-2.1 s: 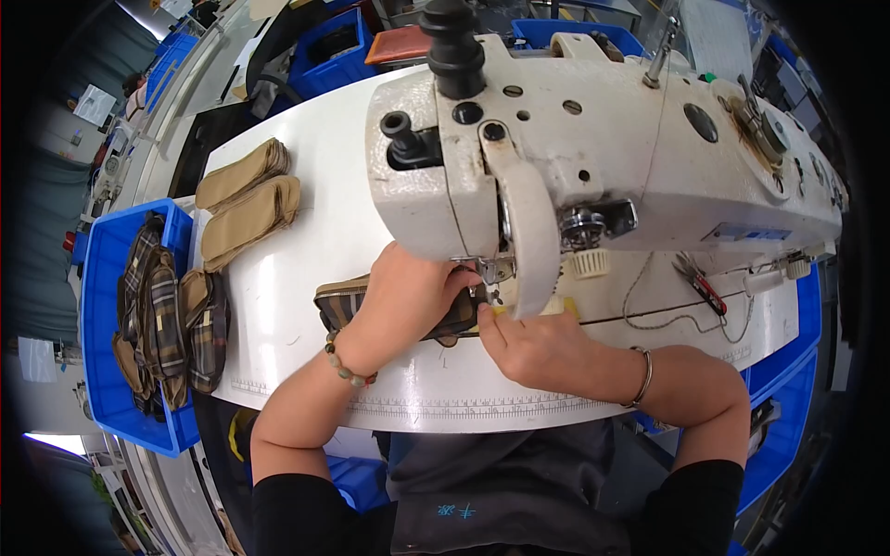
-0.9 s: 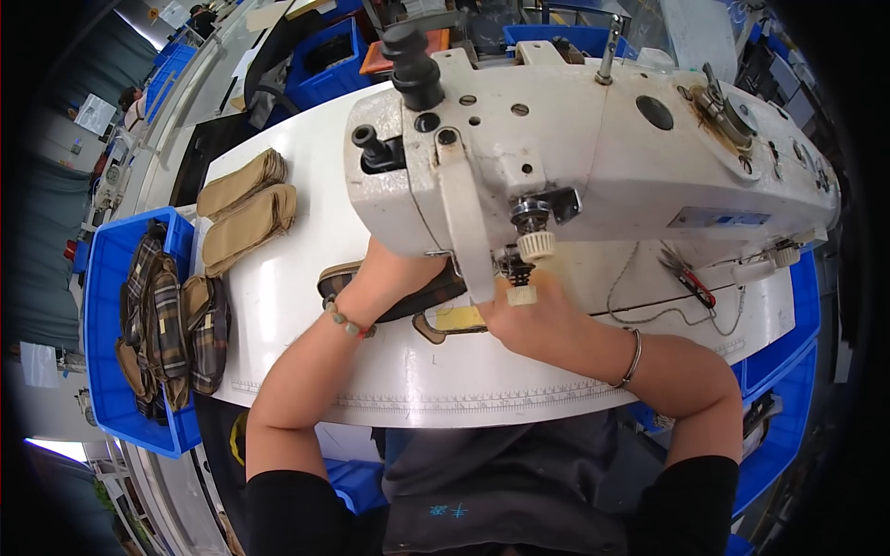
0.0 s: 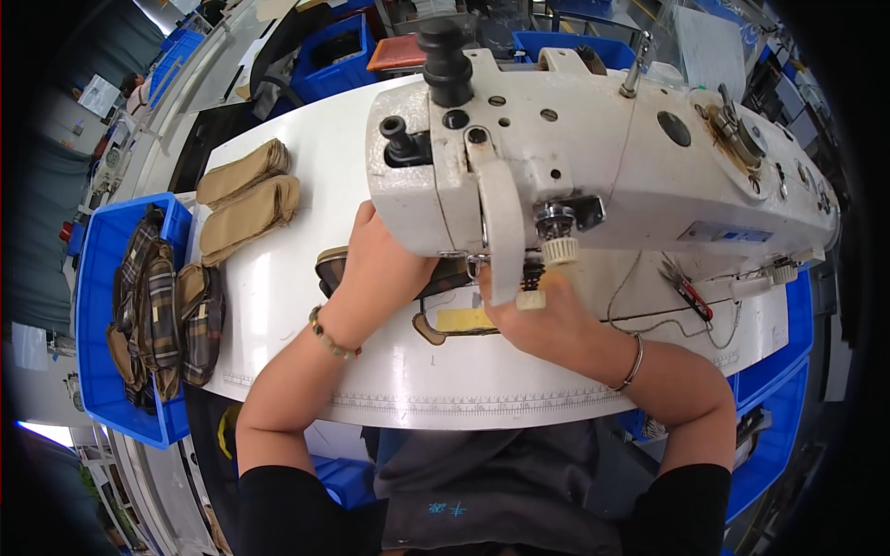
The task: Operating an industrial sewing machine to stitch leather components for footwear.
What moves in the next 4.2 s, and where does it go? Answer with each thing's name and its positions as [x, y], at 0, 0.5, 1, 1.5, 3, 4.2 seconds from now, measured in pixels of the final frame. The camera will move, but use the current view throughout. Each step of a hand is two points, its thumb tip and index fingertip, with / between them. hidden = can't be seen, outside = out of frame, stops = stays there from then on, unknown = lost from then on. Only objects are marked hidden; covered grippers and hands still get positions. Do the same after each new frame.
plaid fabric piece with tan panel: [396, 272] [392, 264] [392, 263] [391, 267] [403, 319] [413, 343]
left hand: [437, 246]/[445, 218] [446, 280]/[449, 261] [450, 282]/[453, 261] [457, 282]/[456, 262] [454, 261]/[456, 229] [454, 271]/[433, 261]
right hand: [497, 304]/[480, 278] [489, 290]/[505, 293] [493, 292]/[500, 297] [492, 291]/[504, 296] [497, 311]/[479, 285] [477, 327]/[461, 306]

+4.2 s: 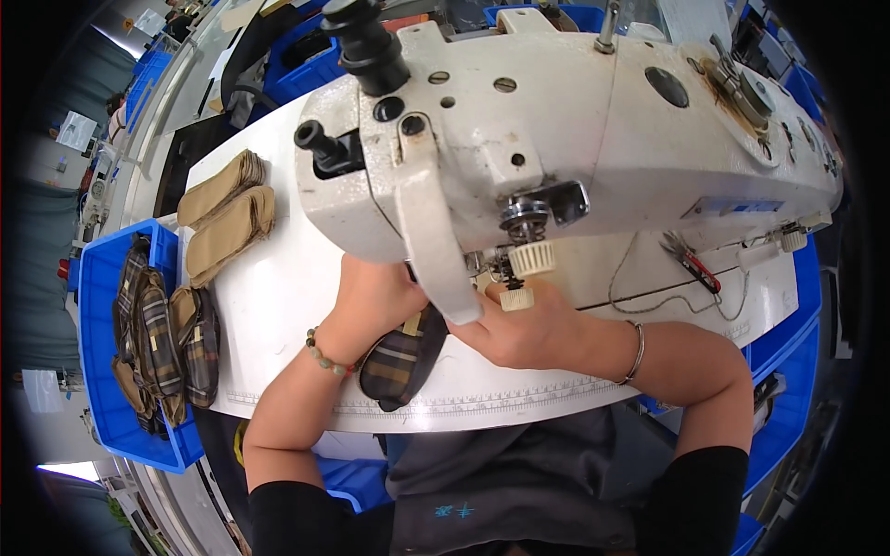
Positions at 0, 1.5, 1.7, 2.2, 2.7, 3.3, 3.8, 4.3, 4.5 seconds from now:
plaid fabric piece with tan panel: [409, 345] [425, 351] [431, 351] [442, 355] [444, 334] [446, 317] [448, 307] [437, 303] [439, 285]
left hand: [445, 265]/[422, 256] [438, 260]/[421, 247] [430, 278]/[437, 262] [430, 307]/[459, 280] [435, 397]/[456, 321] [425, 377]/[460, 331] [434, 374]/[463, 330] [435, 358]/[465, 314] [433, 332]/[461, 289]
right hand: [474, 321]/[455, 302] [474, 338]/[475, 327] [480, 353]/[489, 341] [482, 351]/[484, 332] [488, 344]/[488, 326] [485, 392]/[491, 370] [480, 391]/[489, 369] [487, 370]/[489, 351] [486, 346]/[492, 337]

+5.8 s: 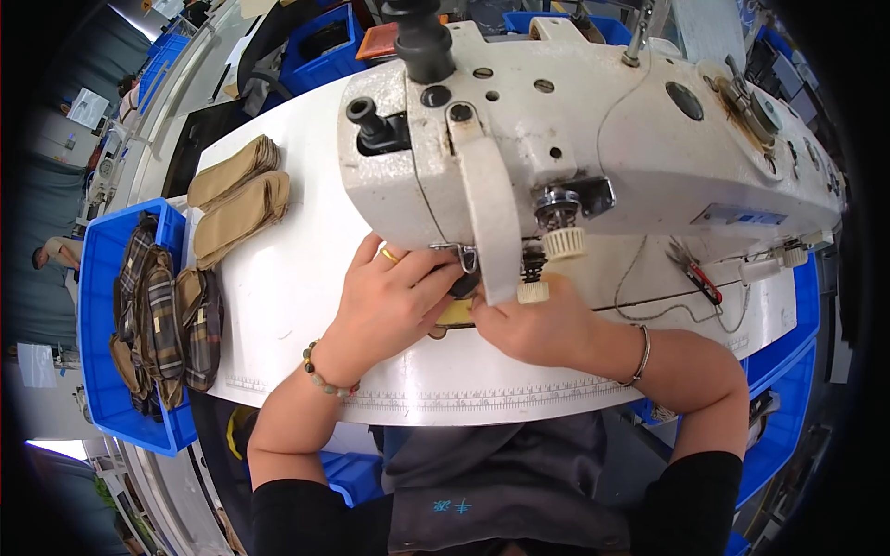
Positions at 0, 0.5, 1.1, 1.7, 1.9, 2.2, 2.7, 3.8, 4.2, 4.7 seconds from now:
plaid fabric piece with tan panel: [458, 264] [456, 257] [463, 257] [455, 251] [444, 244] [426, 235] [441, 254] [446, 257] [441, 258] [442, 272]
left hand: [436, 297]/[453, 271] [443, 285]/[443, 276] [434, 296]/[445, 274] [438, 285]/[454, 266] [441, 281]/[452, 268] [449, 277]/[442, 277] [428, 274]/[415, 257] [461, 290]/[443, 290] [461, 296]/[443, 278] [458, 296]/[459, 273]
right hand: [490, 307]/[481, 294] [480, 279]/[483, 274] [486, 281]/[490, 269] [486, 271]/[490, 267] [491, 274]/[498, 276] [493, 277]/[506, 284] [488, 283]/[496, 280] [486, 280]/[492, 284] [479, 284]/[485, 279] [493, 309]/[487, 299]

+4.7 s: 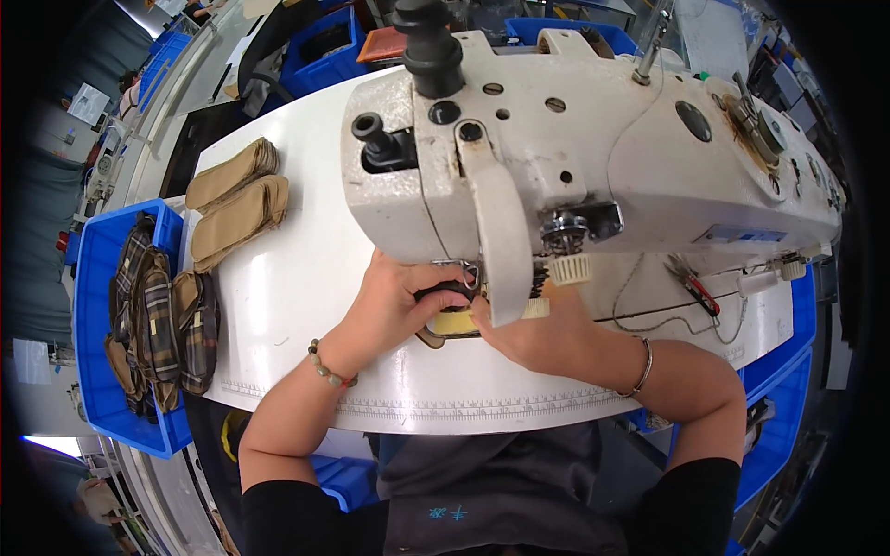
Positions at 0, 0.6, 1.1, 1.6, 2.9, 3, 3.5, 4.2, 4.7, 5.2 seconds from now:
plaid fabric piece with tan panel: [442, 281] [447, 287] [447, 273] [445, 276] [444, 275] [441, 275] [413, 266] [373, 253] [380, 262] [379, 269]
left hand: [458, 305]/[460, 282] [458, 303]/[463, 280] [456, 278]/[463, 255] [451, 268]/[452, 245] [449, 272]/[456, 238] [446, 270]/[454, 236] [449, 266]/[447, 235] [460, 273]/[453, 230] [445, 286]/[444, 260] [427, 299]/[451, 283]
right hand: [493, 319]/[487, 308] [491, 329]/[485, 316] [484, 298]/[475, 284] [476, 302]/[466, 289] [491, 313]/[500, 310] [492, 315]/[501, 312] [489, 310]/[505, 305] [488, 306]/[491, 301] [487, 315]/[484, 306] [488, 322]/[495, 318]

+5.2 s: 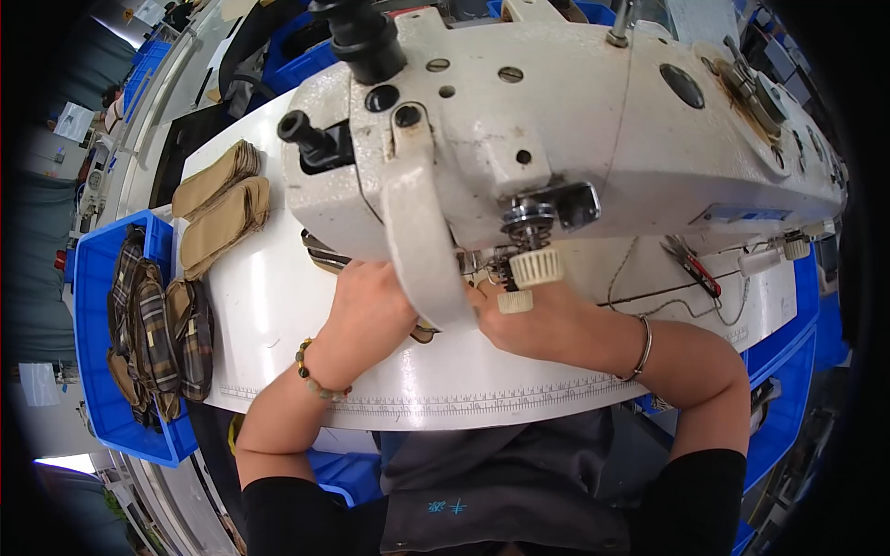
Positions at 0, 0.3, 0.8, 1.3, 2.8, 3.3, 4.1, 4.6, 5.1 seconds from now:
plaid fabric piece with tan panel: [364, 264] [362, 264] [362, 259] [364, 261] [372, 260] [370, 289] [401, 288] [410, 294] [399, 304]
left hand: [416, 292]/[439, 274] [422, 290]/[440, 277] [435, 294]/[453, 266] [427, 283]/[430, 281] [406, 293]/[398, 282] [448, 319]/[445, 313] [434, 335]/[428, 328] [428, 296]/[419, 293] [402, 261]/[423, 256]
right hand: [480, 312]/[487, 307] [480, 313]/[483, 307] [477, 299]/[467, 283] [475, 295]/[470, 284] [495, 296]/[492, 295] [465, 290]/[462, 283] [482, 306]/[471, 301] [489, 310]/[478, 299] [489, 307]/[477, 295]

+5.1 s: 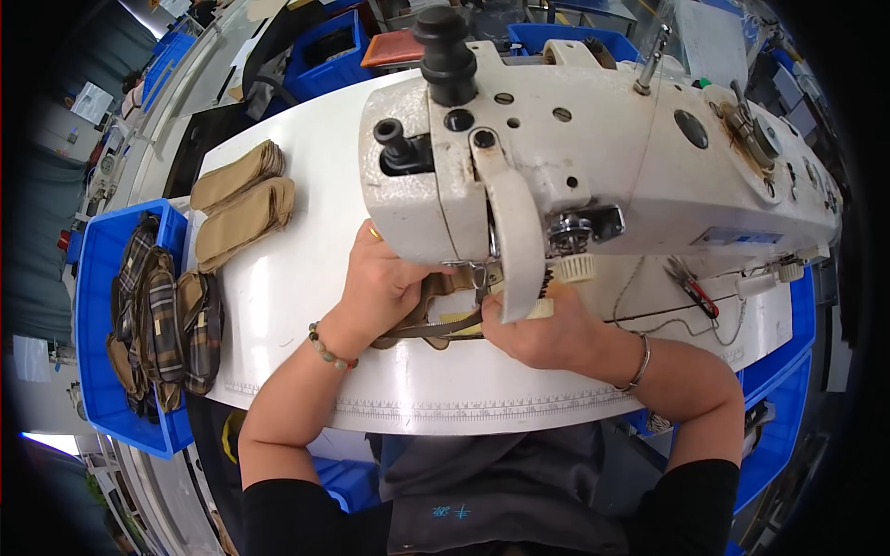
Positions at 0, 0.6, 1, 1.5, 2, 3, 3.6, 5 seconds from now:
plaid fabric piece with tan panel: [414, 311] [417, 317] [425, 317] [432, 320] [427, 329] [416, 344] [435, 348] [456, 364]
left hand: [419, 271]/[441, 267] [451, 294]/[463, 278] [438, 299]/[461, 276] [442, 301]/[456, 288] [438, 296]/[446, 280] [450, 297]/[448, 283] [446, 297]/[445, 289] [456, 309]/[472, 289]
right hand: [499, 320]/[489, 307] [482, 303]/[497, 305] [486, 308]/[490, 302] [486, 314]/[478, 300] [490, 320]/[483, 307] [493, 318]/[498, 316] [499, 323]/[509, 321] [493, 350]/[502, 346]

